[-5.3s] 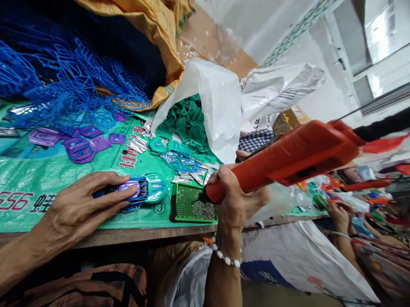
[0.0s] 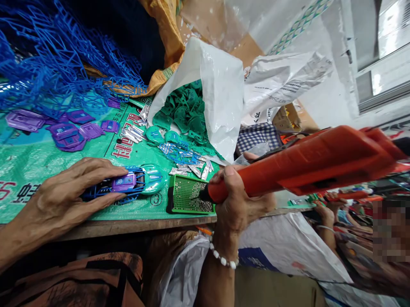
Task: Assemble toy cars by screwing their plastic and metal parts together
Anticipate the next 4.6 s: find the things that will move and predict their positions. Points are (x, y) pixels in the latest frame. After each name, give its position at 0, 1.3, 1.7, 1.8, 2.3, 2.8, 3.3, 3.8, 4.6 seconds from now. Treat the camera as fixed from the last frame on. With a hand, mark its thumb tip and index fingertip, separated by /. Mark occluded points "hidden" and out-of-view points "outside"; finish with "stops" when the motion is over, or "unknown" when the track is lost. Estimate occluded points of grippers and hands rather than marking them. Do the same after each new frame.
red electric screwdriver: (298, 165) hidden (294, 169) (293, 168) hidden (172, 42) (172, 50) hidden (280, 94)
left hand: (112, 191)/(131, 178) (115, 191)/(129, 188) (122, 190)/(129, 173) (123, 189)/(128, 168) (129, 191)/(124, 151) (125, 192)/(113, 146) (129, 194)/(118, 146) (130, 193)/(120, 147) (132, 198)/(129, 154)

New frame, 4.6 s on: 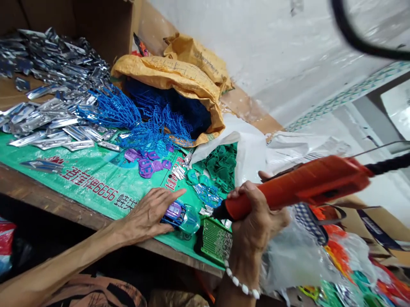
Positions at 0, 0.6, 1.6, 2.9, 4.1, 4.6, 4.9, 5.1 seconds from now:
red electric screwdriver: (295, 188) (278, 182) (250, 124) stops
blue, teal and purple toy car: (177, 215) (170, 208) (139, 199) (136, 189) (137, 186) (144, 199) (153, 201) (160, 207)
silver side trim piece: hidden hidden hidden hidden (177, 177) (170, 194) (179, 204) (180, 209)
left hand: (173, 225)/(184, 190) (144, 236)/(155, 204) (135, 207)/(146, 183) (138, 192)/(143, 167) (143, 187)/(144, 168) (148, 179)/(153, 173) (156, 189)/(144, 166) (163, 196)/(149, 177)
right hand: (247, 180)/(263, 171) (237, 178)/(252, 168) (181, 182)/(177, 179) (189, 178)/(192, 172) (172, 180)/(176, 187) (167, 193)/(170, 182) (183, 196)/(184, 195) (186, 202)/(188, 206)

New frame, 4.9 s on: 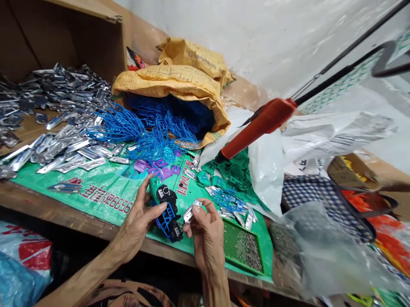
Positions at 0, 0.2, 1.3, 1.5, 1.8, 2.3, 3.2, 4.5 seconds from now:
red electric screwdriver: (256, 128) (256, 128) (256, 128) (256, 128) (256, 128) (256, 128) (256, 128) (354, 222)
blue, teal and purple toy car: (166, 211) (173, 216) (172, 224) (172, 224) (174, 226) (175, 227) (172, 224) (192, 229)
silver side trim piece: (192, 211) (193, 217) (179, 220) (177, 220) (178, 223) (178, 221) (175, 220) (195, 224)
left hand: (166, 199)/(153, 176) (175, 205)/(159, 186) (163, 229)/(168, 211) (162, 230)/(169, 213) (169, 235)/(173, 206) (173, 225)/(176, 209) (172, 223)/(180, 217) (193, 231)/(194, 216)
right hand: (194, 204)/(196, 201) (198, 209)/(201, 212) (186, 224)/(188, 230) (186, 225)/(189, 231) (182, 226)/(186, 233) (184, 231)/(184, 230) (181, 232)/(183, 233) (292, 206)/(296, 212)

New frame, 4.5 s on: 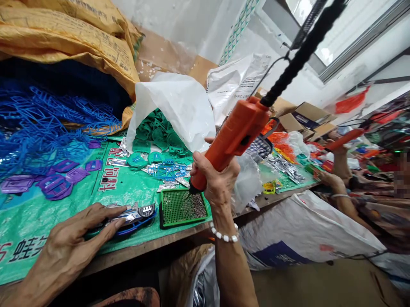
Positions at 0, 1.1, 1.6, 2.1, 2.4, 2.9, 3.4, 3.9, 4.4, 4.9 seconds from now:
red electric screwdriver: (227, 142) (217, 145) (223, 145) (219, 143) (223, 142) (222, 143) (220, 143) (199, 127) (160, 119) (171, 124)
right hand: (193, 151)/(203, 154) (185, 155)/(197, 152) (189, 155)/(201, 157) (186, 154)/(198, 156) (188, 154)/(202, 147) (186, 156)/(201, 147) (186, 155)/(199, 153) (159, 135)/(172, 121) (116, 138)/(137, 123) (127, 142)/(148, 125)

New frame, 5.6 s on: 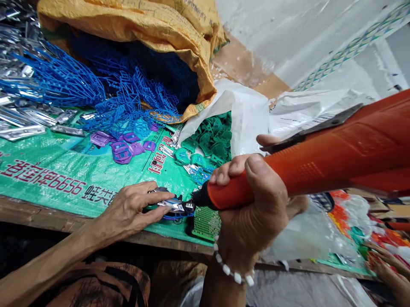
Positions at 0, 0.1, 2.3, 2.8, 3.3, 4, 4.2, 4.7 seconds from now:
red electric screwdriver: (314, 159) (313, 159) (306, 190) (339, 188) (303, 155) (284, 151) (280, 150) (297, 149)
right hand: (245, 155)/(265, 149) (244, 155)/(263, 151) (253, 185)/(265, 176) (266, 178)/(282, 173) (235, 145)/(236, 143) (216, 146)/(233, 136) (205, 146)/(232, 139) (218, 150)/(243, 122)

